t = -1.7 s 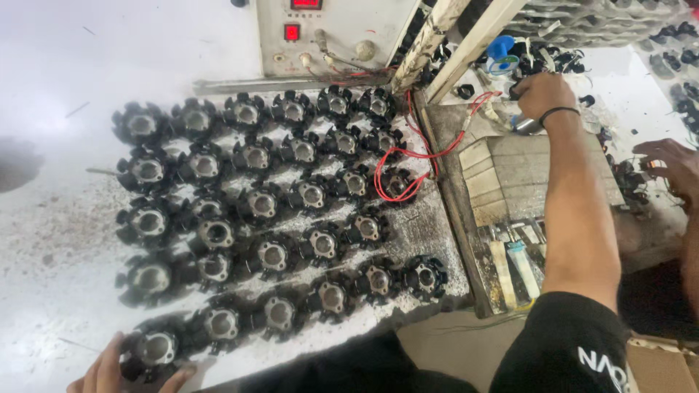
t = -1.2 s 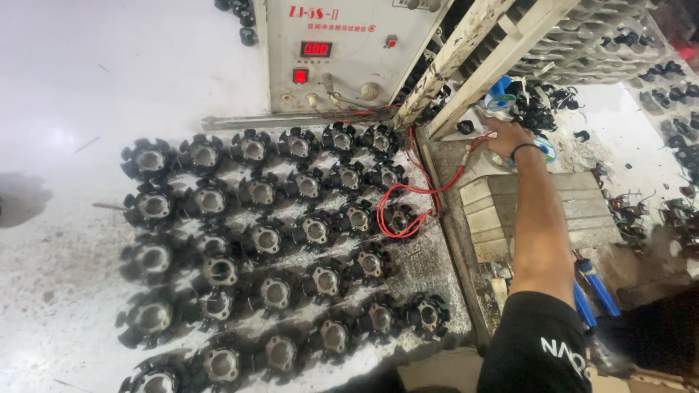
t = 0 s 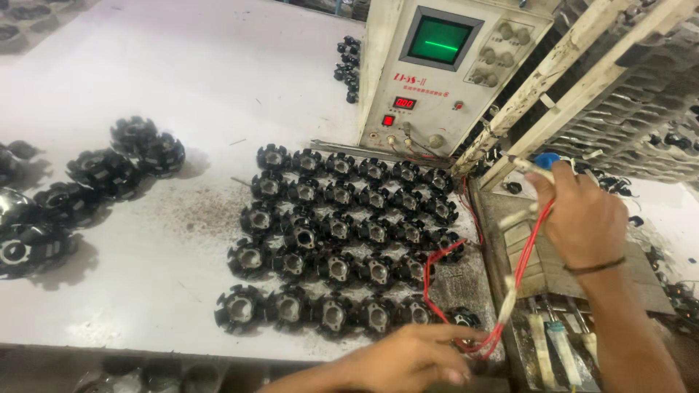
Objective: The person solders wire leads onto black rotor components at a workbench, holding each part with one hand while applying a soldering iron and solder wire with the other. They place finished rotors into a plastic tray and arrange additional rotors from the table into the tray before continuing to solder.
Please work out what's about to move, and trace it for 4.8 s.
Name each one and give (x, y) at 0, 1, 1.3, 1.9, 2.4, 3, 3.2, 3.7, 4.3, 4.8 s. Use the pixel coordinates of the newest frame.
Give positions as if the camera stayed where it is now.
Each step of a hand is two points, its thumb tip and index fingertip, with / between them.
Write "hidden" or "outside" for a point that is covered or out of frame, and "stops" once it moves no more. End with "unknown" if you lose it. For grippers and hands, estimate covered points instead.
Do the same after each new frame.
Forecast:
red test leads with white probes: (516, 278) (351, 296) (352, 301) (387, 284) (672, 170) hidden hidden hidden hidden hidden
thin solder wire: hidden hidden hidden hidden hidden hidden hidden (223, 235) (251, 274) (252, 268)
left hand: (455, 385)/(456, 382) (141, 317)/(138, 312) (135, 326)/(139, 318) (123, 328)/(128, 333) (101, 349)/(104, 339) (296, 342)/(294, 299) (235, 350)/(240, 325) (196, 290)/(207, 287) (226, 319)/(230, 305) (220, 321)/(200, 324)
right hand: (534, 183)/(544, 171) (259, 292)/(262, 285) (258, 298)/(260, 293) (368, 264)/(366, 250) outside (330, 331)/(309, 319) (258, 275)/(250, 273) (228, 182)/(233, 177) (237, 231)/(221, 220) (153, 183)/(175, 115)

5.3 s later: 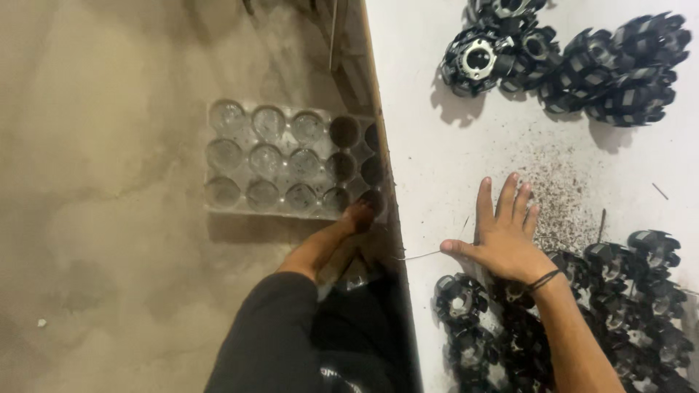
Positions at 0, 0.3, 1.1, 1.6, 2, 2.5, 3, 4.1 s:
thin solder wire: (426, 254) (432, 277) (441, 223) hidden hidden hidden hidden hidden
clear plastic tray: (300, 162) (292, 166) (170, 61) (430, 247) (437, 162) (444, 153) (454, 150) (554, 187)
black rotor: (653, 251) (653, 251) (647, 253) (643, 254) outside outside outside outside
black rotor: hidden hidden hidden hidden hidden hidden (695, 309) outside
black rotor: (593, 301) (593, 301) (593, 301) (593, 301) (593, 301) (593, 301) (593, 301) (526, 196)
left hand: (373, 220)/(373, 217) (378, 221)/(373, 220) (142, 140)/(150, 153) outside (576, 297)/(573, 292) (520, 279)/(548, 282) (523, 281)/(516, 261) (466, 285)/(494, 266)
right hand: (443, 246)/(490, 182) (449, 264)/(496, 197) (603, 209)/(651, 195) (565, 223)/(609, 201) (693, 234)/outside (556, 243)/(590, 202) (598, 264)/(646, 257) (491, 212)/(530, 171)

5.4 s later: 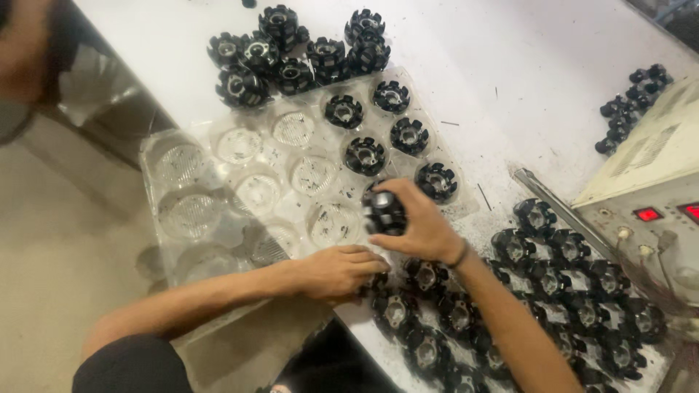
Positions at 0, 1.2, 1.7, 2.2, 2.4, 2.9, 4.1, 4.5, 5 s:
clear plastic tray: (306, 175) (306, 175) (306, 175) (306, 175) (384, 162) (412, 160) (427, 159) stops
black rotor: (384, 211) (494, 163) stops
black rotor: (371, 282) (363, 120) (371, 119) (372, 120) (371, 121) (384, 122) (394, 118) stops
black rotor: (394, 312) (394, 312) (400, 242) (383, 181) stops
black rotor: hidden (432, 278) (405, 253) (419, 229) stops
black rotor: (534, 216) (534, 216) (534, 216) (534, 216) (534, 216) (532, 217) (353, 216) (341, 218) (341, 218)
black rotor: (513, 247) (513, 247) (513, 247) (513, 247) (513, 248) (514, 249) (378, 268) (377, 261) (377, 261)
black rotor: hidden (427, 354) (427, 354) (427, 354) (427, 354) (427, 354) hidden (323, 167) (307, 173)
black rotor: hidden hidden hidden hidden (489, 278) (489, 278) (489, 278) (487, 277) (466, 282)
left hand: (359, 305)/(369, 283) (380, 141)/(357, 121) (388, 139)/(365, 122) (389, 148)/(367, 121) (384, 142)/(365, 123) (404, 139)/(386, 123) (419, 382)/(430, 360) (341, 179)/(322, 168) (255, 224)/(250, 220)
right hand: (373, 240)/(378, 194) (429, 310)/(411, 277) (392, 273)/(394, 234) (398, 206)/(401, 190) (463, 207)/(493, 183) (511, 220)/(547, 198) (360, 244)/(356, 206) (500, 307)/(471, 272) (454, 306)/(462, 260)

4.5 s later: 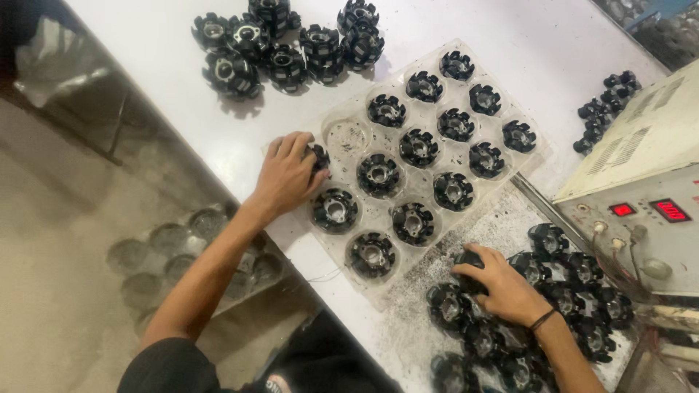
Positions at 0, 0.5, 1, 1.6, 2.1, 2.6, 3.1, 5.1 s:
clear plastic tray: (191, 267) (191, 267) (196, 267) (196, 273) (189, 270) (166, 222) (372, 147) (392, 157)
black rotor: (313, 159) (298, 165) (298, 165) (298, 165) (298, 165) (298, 165) hidden hidden
black rotor: (472, 270) (454, 275) (345, 135) (345, 135) (345, 135) (345, 135) hidden hidden
black rotor: (548, 239) (548, 239) (548, 239) (562, 237) (555, 236) (544, 229) (524, 217) (486, 97)
left hand: (331, 172)/(311, 160) (239, 217)/(233, 214) (300, 273)/(295, 275) (308, 310)/(303, 313) (305, 303)/(300, 307) (144, 240)/(150, 246) (334, 202)/(337, 182) unknown
right hand: (483, 299)/(456, 265) (441, 298)/(450, 253) (393, 203)/(407, 157) (540, 241)/(575, 223) (535, 238)/(570, 226) (523, 234)/(554, 222) (502, 224)/(534, 201) (502, 329)/(482, 298)

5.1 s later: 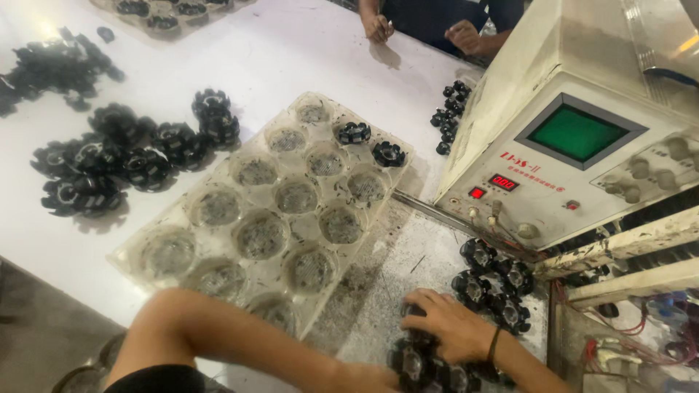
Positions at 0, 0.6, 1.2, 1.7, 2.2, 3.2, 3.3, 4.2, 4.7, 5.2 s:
black rotor: (415, 317) (361, 184) (328, 161) stops
black rotor: hidden hidden hidden (401, 370) (408, 372) (335, 214) (272, 167) (255, 166) stops
black rotor: hidden hidden hidden (482, 258) (476, 308) (452, 264) (433, 247) (300, 190) stops
black rotor: hidden hidden hidden hidden (516, 280) (516, 280) (516, 280) (516, 280) (522, 277) (517, 301)
right hand: (437, 339)/(409, 317) (354, 201)/(361, 167) (411, 204)/(411, 201) (461, 267)/(481, 268) (448, 320)/(469, 305) (435, 289)/(445, 268) (416, 272)/(425, 245) (285, 265)/(277, 235) (500, 286)/(525, 277) (494, 313)/(519, 320)

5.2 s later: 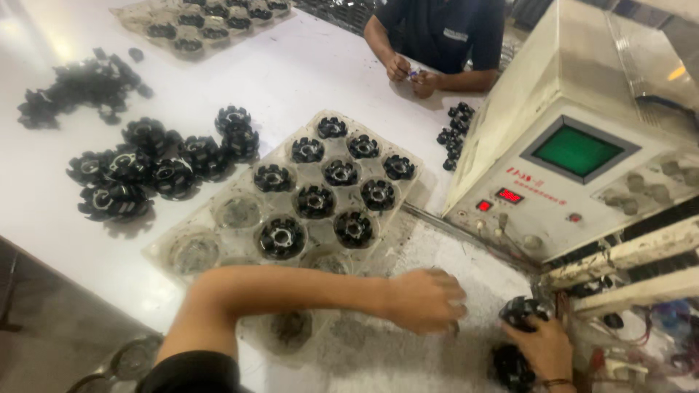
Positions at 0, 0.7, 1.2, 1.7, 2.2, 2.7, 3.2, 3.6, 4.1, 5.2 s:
clear plastic tray: hidden hidden hidden hidden hidden hidden (312, 201) (345, 123) (351, 96) (351, 96)
clear plastic tray: (295, 218) (295, 218) (295, 218) (295, 218) (295, 218) (294, 214) (309, 199) (346, 110) (348, 80) (348, 80)
black rotor: (399, 167) (399, 167) (399, 167) (399, 167) (399, 167) (399, 167) (390, 153) hidden hidden hidden
black rotor: (378, 194) (378, 194) (378, 194) (378, 194) (378, 194) (378, 194) (374, 177) hidden hidden hidden
black rotor: (354, 228) (354, 228) (354, 228) (354, 228) (354, 228) (354, 228) (356, 211) hidden hidden hidden
black rotor: hidden outside outside (253, 185) (204, 246) (199, 251) (208, 246) (293, 135) (310, 91) (310, 91)
black rotor: outside outside outside (354, 335) (237, 211) (237, 211) (242, 205) (304, 114) hidden hidden
black rotor: (522, 314) (512, 330) (522, 328) (458, 307) (300, 279) (216, 290) (258, 264) (329, 143) (335, 101) (335, 101)
black rotor: hidden hidden hidden hidden hidden (323, 270) (333, 249) (375, 133) (362, 92) (362, 92)
black rotor: hidden hidden hidden hidden hidden (260, 337) (304, 293) (364, 156) (356, 111) (356, 111)
stack of black rotors: (236, 133) (236, 133) (236, 133) (236, 133) (236, 133) (236, 133) (236, 133) (236, 133) (230, 131) (368, 246)
left hand: (441, 326)/(450, 307) outside outside (277, 209)/(257, 203) (228, 263)/(197, 257) (226, 311)/(206, 296) (263, 285)/(231, 278) (341, 171)/(312, 168) (266, 141)/(242, 118) (236, 185)/(225, 155)
right hand: (499, 326)/(524, 333) (483, 350)/(518, 329) (488, 350)/(524, 328) (441, 324)/(450, 301) (299, 313)/(313, 279) (252, 316)/(259, 288) (362, 229)/(375, 222) (392, 224)/(391, 216) (319, 291)/(300, 275) (284, 323)/(272, 289)

